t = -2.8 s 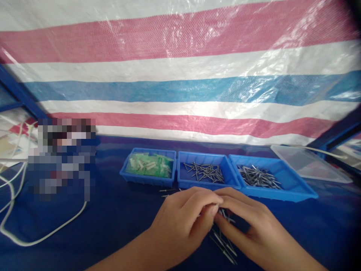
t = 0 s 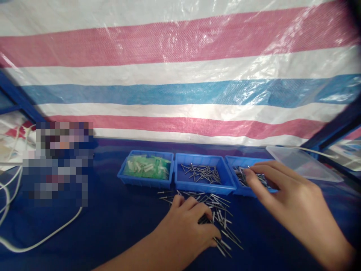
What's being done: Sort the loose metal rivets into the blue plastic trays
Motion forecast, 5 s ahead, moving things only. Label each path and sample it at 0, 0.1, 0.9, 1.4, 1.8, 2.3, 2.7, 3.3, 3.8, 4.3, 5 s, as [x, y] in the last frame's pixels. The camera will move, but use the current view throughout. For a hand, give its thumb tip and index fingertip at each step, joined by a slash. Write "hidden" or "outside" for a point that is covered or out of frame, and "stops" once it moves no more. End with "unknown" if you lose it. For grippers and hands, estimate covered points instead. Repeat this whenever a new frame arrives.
metal rivet: hidden hidden [215, 208] [209, 200] [207, 196] [256, 165] hidden hidden hidden hidden hidden
metal rivet: hidden hidden hidden hidden hidden hidden hidden [213, 208] [211, 202] [209, 199] hidden
left hand: [217, 247]/[218, 239] [218, 246]/[215, 237] [211, 212]/[216, 211] [209, 204]/[210, 206] [205, 199]/[207, 199] [219, 240]/[218, 222] [212, 232]/[208, 226] [212, 213]/[218, 212] [208, 205]/[207, 196] [205, 200]/[208, 202] [212, 237]/[210, 230]
right hand: [249, 175]/[247, 176] [246, 178]/[243, 178] [219, 216]/[214, 222] [212, 213]/[214, 223] [214, 204]/[212, 208] [265, 166]/[265, 168] [259, 168]/[261, 169] [218, 214]/[212, 215] [213, 215]/[215, 226] [216, 207]/[213, 211] [261, 170]/[267, 173]

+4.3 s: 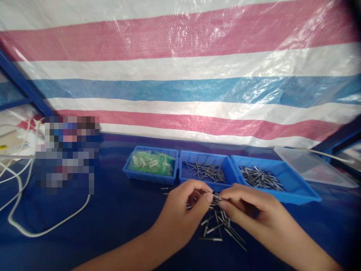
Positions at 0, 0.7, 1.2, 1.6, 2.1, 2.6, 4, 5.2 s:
left hand: [210, 197]/[213, 199] [215, 233]/[213, 226] [216, 212]/[214, 215] [210, 197]/[215, 205] [211, 196]/[213, 204] [209, 195]/[213, 201] [209, 196]/[210, 197] [209, 195]/[208, 200]
right hand: [220, 204]/[218, 208] [269, 170]/[275, 173] [228, 210]/[224, 214] [219, 211]/[217, 222] [217, 208]/[215, 216] [220, 200]/[217, 204] [218, 205]/[212, 214] [218, 196]/[215, 199]

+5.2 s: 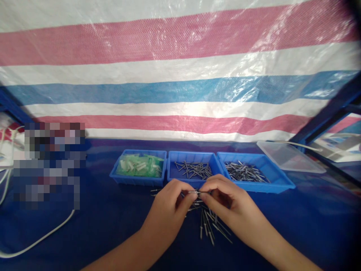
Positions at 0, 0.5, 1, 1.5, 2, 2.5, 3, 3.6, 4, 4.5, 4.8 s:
metal rivet: [199, 192] [237, 161] hidden hidden hidden hidden hidden hidden hidden hidden hidden
metal rivet: hidden hidden hidden hidden [196, 199] [196, 202] [196, 199] [233, 165] hidden hidden hidden
left hand: [194, 194]/[194, 199] [206, 224]/[199, 206] [192, 208]/[193, 210] [191, 207]/[192, 209] [193, 201]/[195, 205] [194, 193]/[197, 201] [193, 194]/[196, 197] [207, 220]/[206, 204] [201, 225]/[201, 223] [202, 229]/[199, 223] [203, 211]/[206, 216]
right hand: [203, 195]/[201, 197] [240, 166]/[243, 166] [210, 191]/[206, 189] [202, 207]/[197, 214] [205, 206]/[200, 206] [193, 209]/[201, 228] [195, 206]/[193, 215] [236, 169]/[237, 171] [231, 169]/[233, 166] [213, 195]/[210, 196] [208, 211]/[202, 214]

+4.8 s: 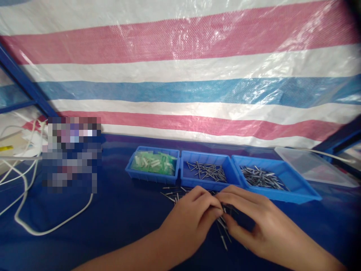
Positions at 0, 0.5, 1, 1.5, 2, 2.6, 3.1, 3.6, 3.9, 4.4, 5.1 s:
pile of loose metal rivets: [222, 222] [222, 215] [206, 215] [200, 231] [193, 241] outside stops
left hand: [219, 211]/[222, 217] [215, 211]/[218, 207] [198, 261]/[199, 214] [198, 258]/[195, 208] [200, 246]/[189, 202] [205, 227]/[208, 208] [202, 212]/[205, 211] [199, 207]/[200, 208] [196, 204]/[196, 205] [205, 231]/[206, 219] [197, 211]/[201, 214]
right hand: [224, 211]/[218, 214] [215, 227]/[206, 212] [222, 251]/[212, 205] [208, 247]/[202, 211] [203, 233]/[196, 213] [208, 212]/[208, 219] [204, 209]/[204, 207] [206, 207]/[202, 205] [205, 207]/[201, 207] [264, 168]/[263, 168] [201, 222]/[195, 221]

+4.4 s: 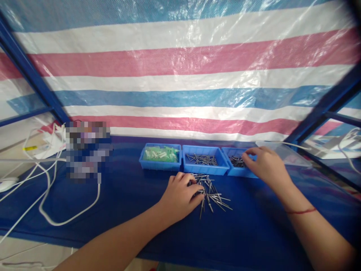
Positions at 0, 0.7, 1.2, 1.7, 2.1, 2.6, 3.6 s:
metal rivet: hidden [200, 182] [199, 175] [201, 175] [201, 173] [237, 148] hidden
left hand: [204, 196]/[205, 190] [198, 180]/[201, 183] [195, 178]/[197, 180] [201, 181]/[203, 184] [197, 177]/[197, 180] [202, 192]/[201, 185] [197, 178]/[200, 180]
right hand: [245, 153]/[245, 154] [201, 188]/[197, 188] [205, 175]/[205, 178] [204, 175]/[205, 177] [206, 174]/[205, 177] [241, 153]/[241, 154] [201, 180]/[199, 178]

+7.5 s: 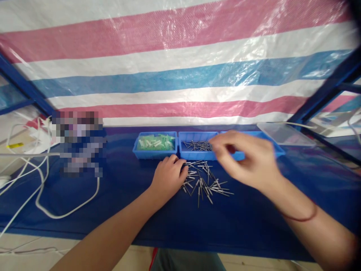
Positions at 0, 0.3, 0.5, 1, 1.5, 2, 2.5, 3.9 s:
metal rivet: hidden hidden hidden [193, 160] [195, 158] [212, 141] hidden hidden
left hand: [186, 166]/[186, 164] [186, 166]/[186, 169] [187, 166]/[188, 169] [189, 161]/[191, 161] [189, 162]/[191, 164] [189, 166]/[191, 160] [188, 170]/[188, 171] [195, 166]/[194, 167]
right hand: [212, 155]/[202, 154] [203, 167]/[199, 171] [198, 170]/[195, 169] [197, 161]/[194, 163] [202, 159]/[199, 161] [221, 147]/[218, 149] [239, 139]/[239, 137] [197, 171]/[196, 177]

